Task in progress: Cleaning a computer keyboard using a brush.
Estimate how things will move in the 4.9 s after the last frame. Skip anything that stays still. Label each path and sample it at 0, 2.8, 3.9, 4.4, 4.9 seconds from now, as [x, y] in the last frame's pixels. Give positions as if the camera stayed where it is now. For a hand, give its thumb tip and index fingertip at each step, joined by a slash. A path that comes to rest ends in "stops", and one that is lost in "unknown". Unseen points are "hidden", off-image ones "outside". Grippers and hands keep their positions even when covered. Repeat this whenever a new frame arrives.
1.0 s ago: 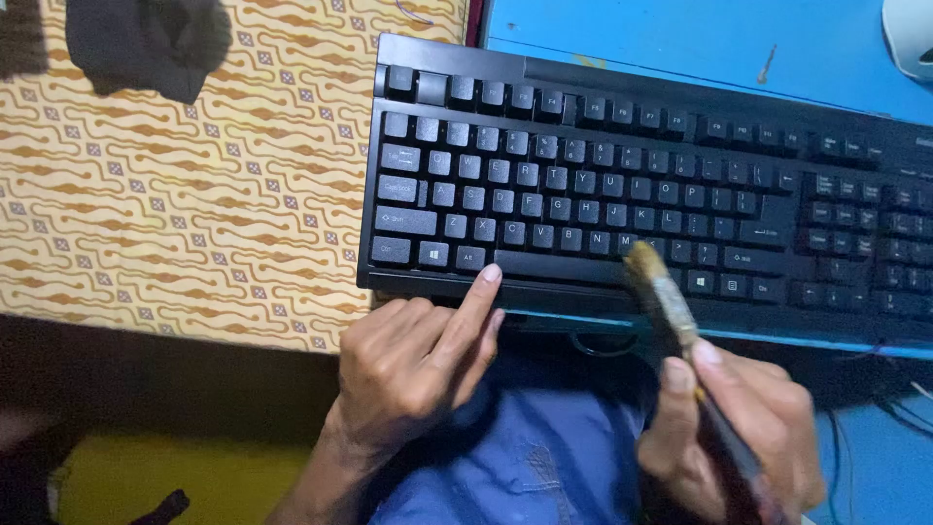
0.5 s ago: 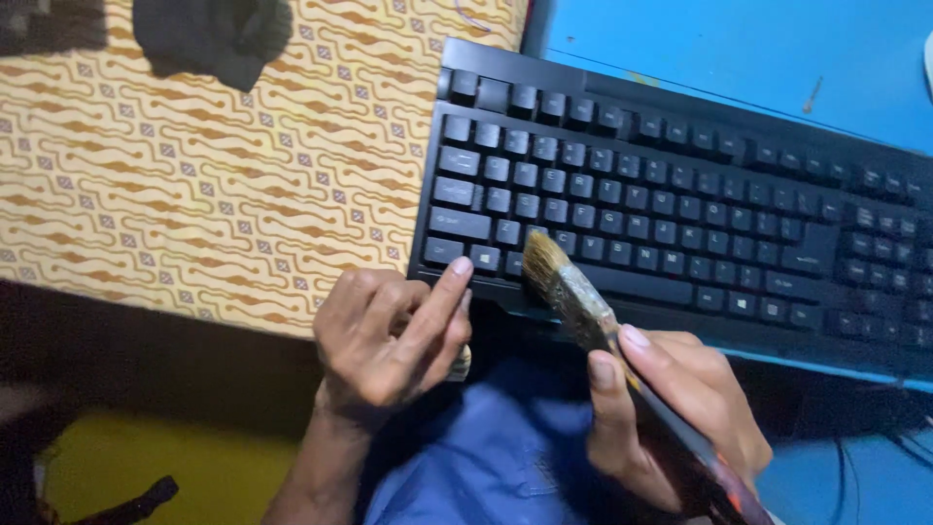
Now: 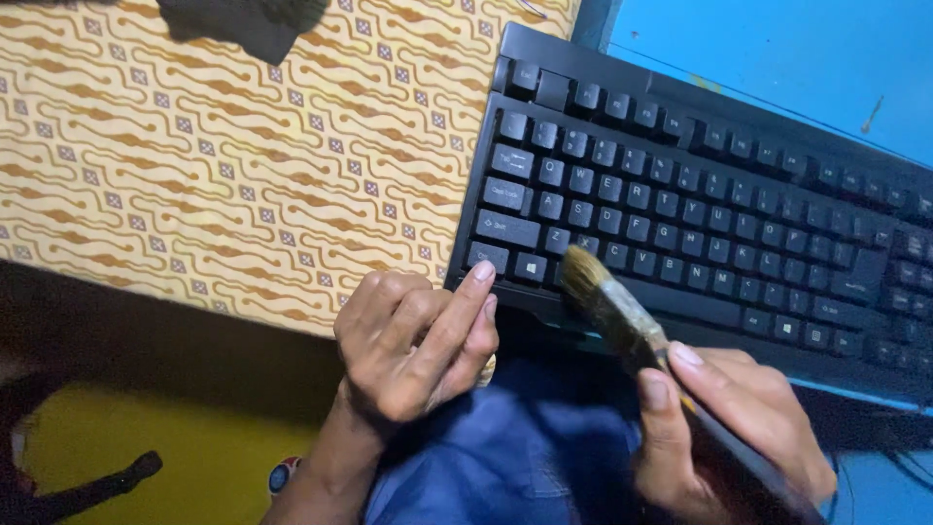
paintbrush with dark paint-stained handle: [685, 397] outside outside outside outside
left hand: [479, 293]/[486, 268] [723, 355]/[748, 342] [929, 381]/outside [925, 365]/outside [912, 355]/[928, 329]
right hand: [654, 365]/[697, 349] outside outside outside outside

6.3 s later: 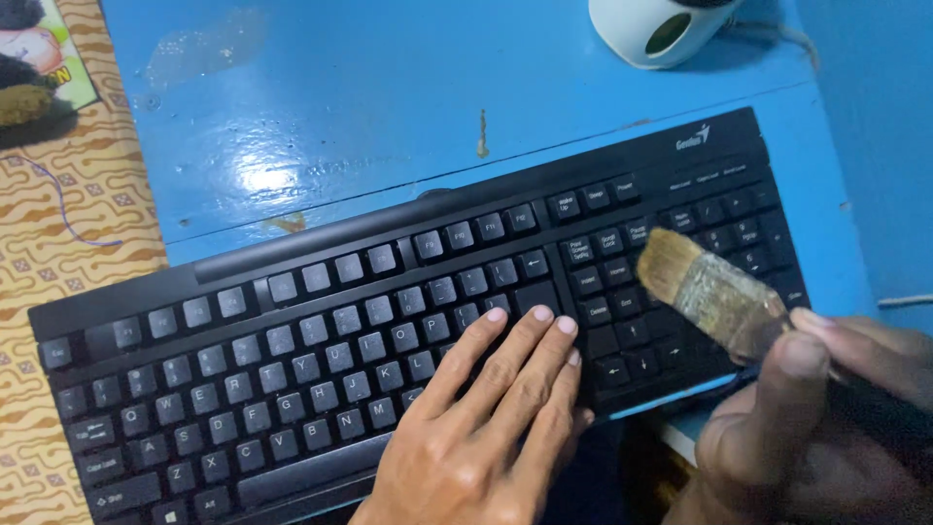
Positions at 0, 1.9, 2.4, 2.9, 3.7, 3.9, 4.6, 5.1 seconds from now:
paintbrush with dark paint-stained handle: [822, 367] [818, 419] [852, 444] [926, 487] outside [912, 473] outside [918, 424]
left hand: [583, 408]/[576, 358] [582, 421]/[575, 366] [579, 428]/[580, 377] [584, 431]/[582, 373] [594, 441]/[586, 377] [593, 440]/[585, 377] [588, 440]/[584, 376] [582, 450]/[580, 385]
right hand: [752, 339]/[767, 330] [773, 371]/[801, 361] [779, 398]/[800, 383] [798, 422]/[827, 408] [930, 451]/outside [905, 436]/[912, 424] outside [874, 366]/[875, 360]

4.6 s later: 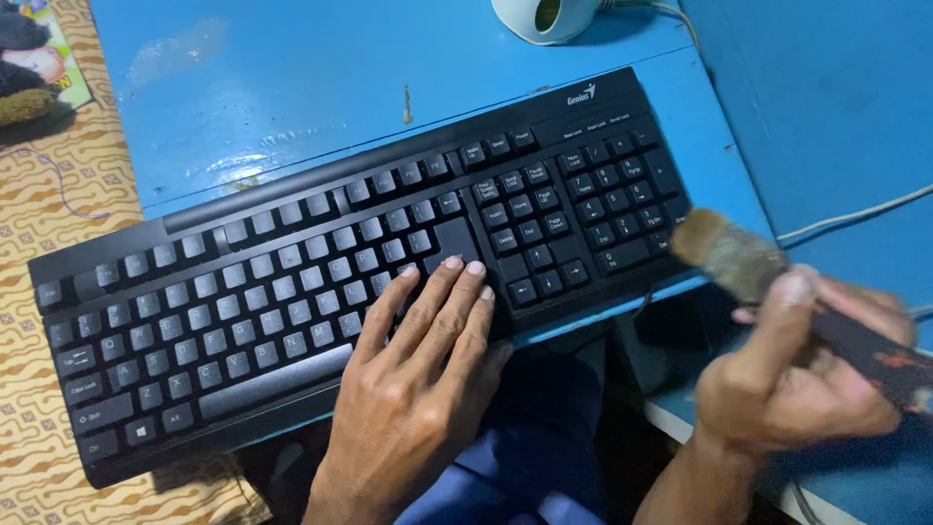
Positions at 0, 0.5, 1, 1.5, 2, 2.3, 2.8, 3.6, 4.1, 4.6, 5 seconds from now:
paintbrush with dark paint-stained handle: [819, 318] [748, 299] [697, 275] [677, 219] [626, 183] [599, 209] [548, 273] [493, 292] [477, 298] [435, 311] [404, 317]
left hand: [500, 352]/[488, 293] [495, 361]/[486, 301] [488, 368]/[482, 316] [480, 373]/[475, 326] [469, 378]/[458, 328] [461, 380]/[450, 328] [440, 364]/[423, 315] [419, 366]/[400, 323] [381, 370]/[360, 329] [325, 374]/[302, 339] [289, 377]/[268, 346]
right hand: [797, 296]/[801, 288] [709, 255]/[718, 256] [655, 238]/[661, 240] [629, 184]/[643, 181] [572, 159]/[584, 149] [549, 176]/[567, 163] [502, 246]/[510, 239] [453, 265]/[460, 256] [434, 275]/[439, 263] [388, 283]/[395, 278] [363, 289]/[359, 274]

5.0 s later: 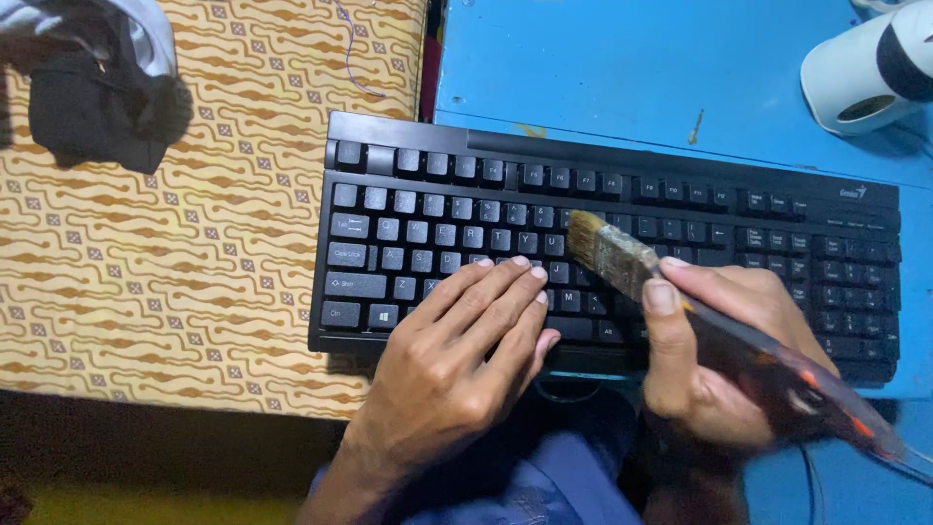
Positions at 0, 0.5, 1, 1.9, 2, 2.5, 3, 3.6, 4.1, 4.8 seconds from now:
paintbrush with dark paint-stained handle: [722, 332] [732, 336] [755, 387] [627, 435] [629, 425] [699, 451] [852, 455] [810, 470] [907, 461] [924, 481]
left hand: [547, 334]/[541, 296] [531, 333]/[525, 297] [515, 350]/[520, 312] [484, 362]/[464, 345] [483, 364]/[467, 346] [481, 365]/[468, 339] [486, 363]/[475, 340] [489, 364]/[475, 340] stops
right hand: [664, 284]/[679, 270] [680, 298]/[690, 300] [702, 333]/[712, 338] [592, 386]/[613, 367] [586, 381]/[606, 359] [653, 399]/[685, 391] [765, 419]/[778, 415] [769, 425]/[784, 416] [831, 437]/[844, 436] [912, 449]/outside

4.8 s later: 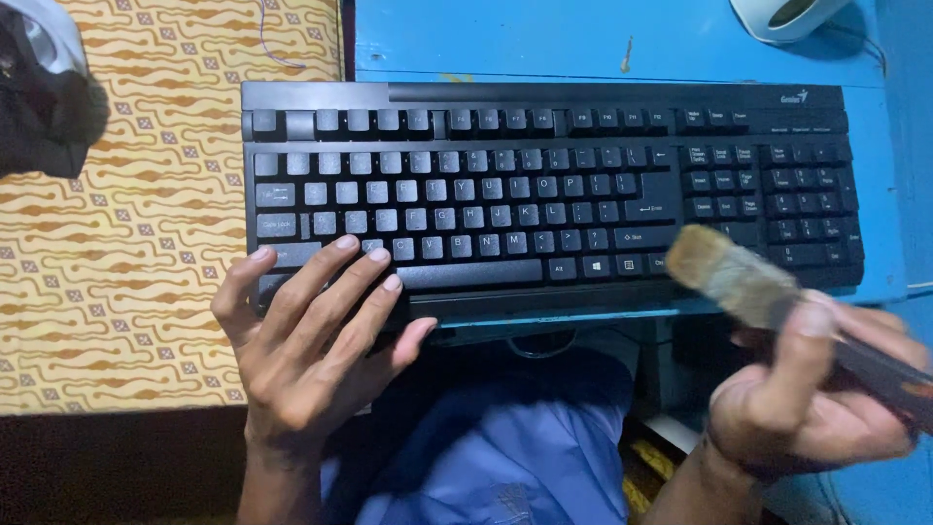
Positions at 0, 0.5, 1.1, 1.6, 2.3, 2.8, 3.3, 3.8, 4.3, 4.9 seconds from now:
paintbrush with dark paint-stained handle: [831, 344] [791, 335] [780, 334] [752, 333] [700, 292] [660, 291] [655, 272] [588, 291] [541, 289] [474, 288]
left hand: [425, 314]/[397, 288] [425, 315]/[396, 290] [422, 316]/[394, 292] [420, 317]/[393, 295] [416, 320]/[393, 299] [408, 315]/[385, 295] [405, 317]/[384, 298] [402, 317]/[379, 298] [403, 321]/[379, 296] [389, 332]/[365, 309]
right hand: [816, 315]/[838, 307] [747, 304]/[756, 299] [760, 295]/[772, 297] [715, 289]/[732, 292] [667, 249]/[688, 248] [625, 255]/[640, 254] [613, 247]/[630, 242] [553, 250]/[567, 246] [507, 255]/[519, 231] [432, 252]/[439, 231]

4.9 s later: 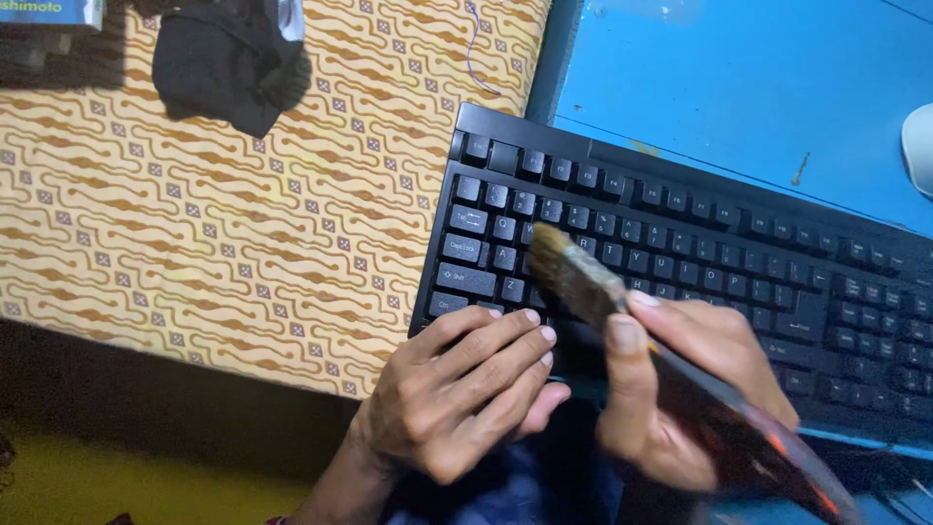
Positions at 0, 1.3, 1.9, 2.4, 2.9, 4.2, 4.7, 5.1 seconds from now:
paintbrush with dark paint-stained handle: [675, 370] [786, 347] [826, 358] [886, 368] [893, 387] [718, 317] [706, 300] [673, 289]
right hand: [622, 317]/[650, 304] [740, 310]/[755, 306] [796, 328]/[807, 327] [837, 346]/[844, 351] [920, 361]/[926, 360] [675, 278]/[709, 259] [658, 262]/[691, 232] [631, 243]/[666, 215]

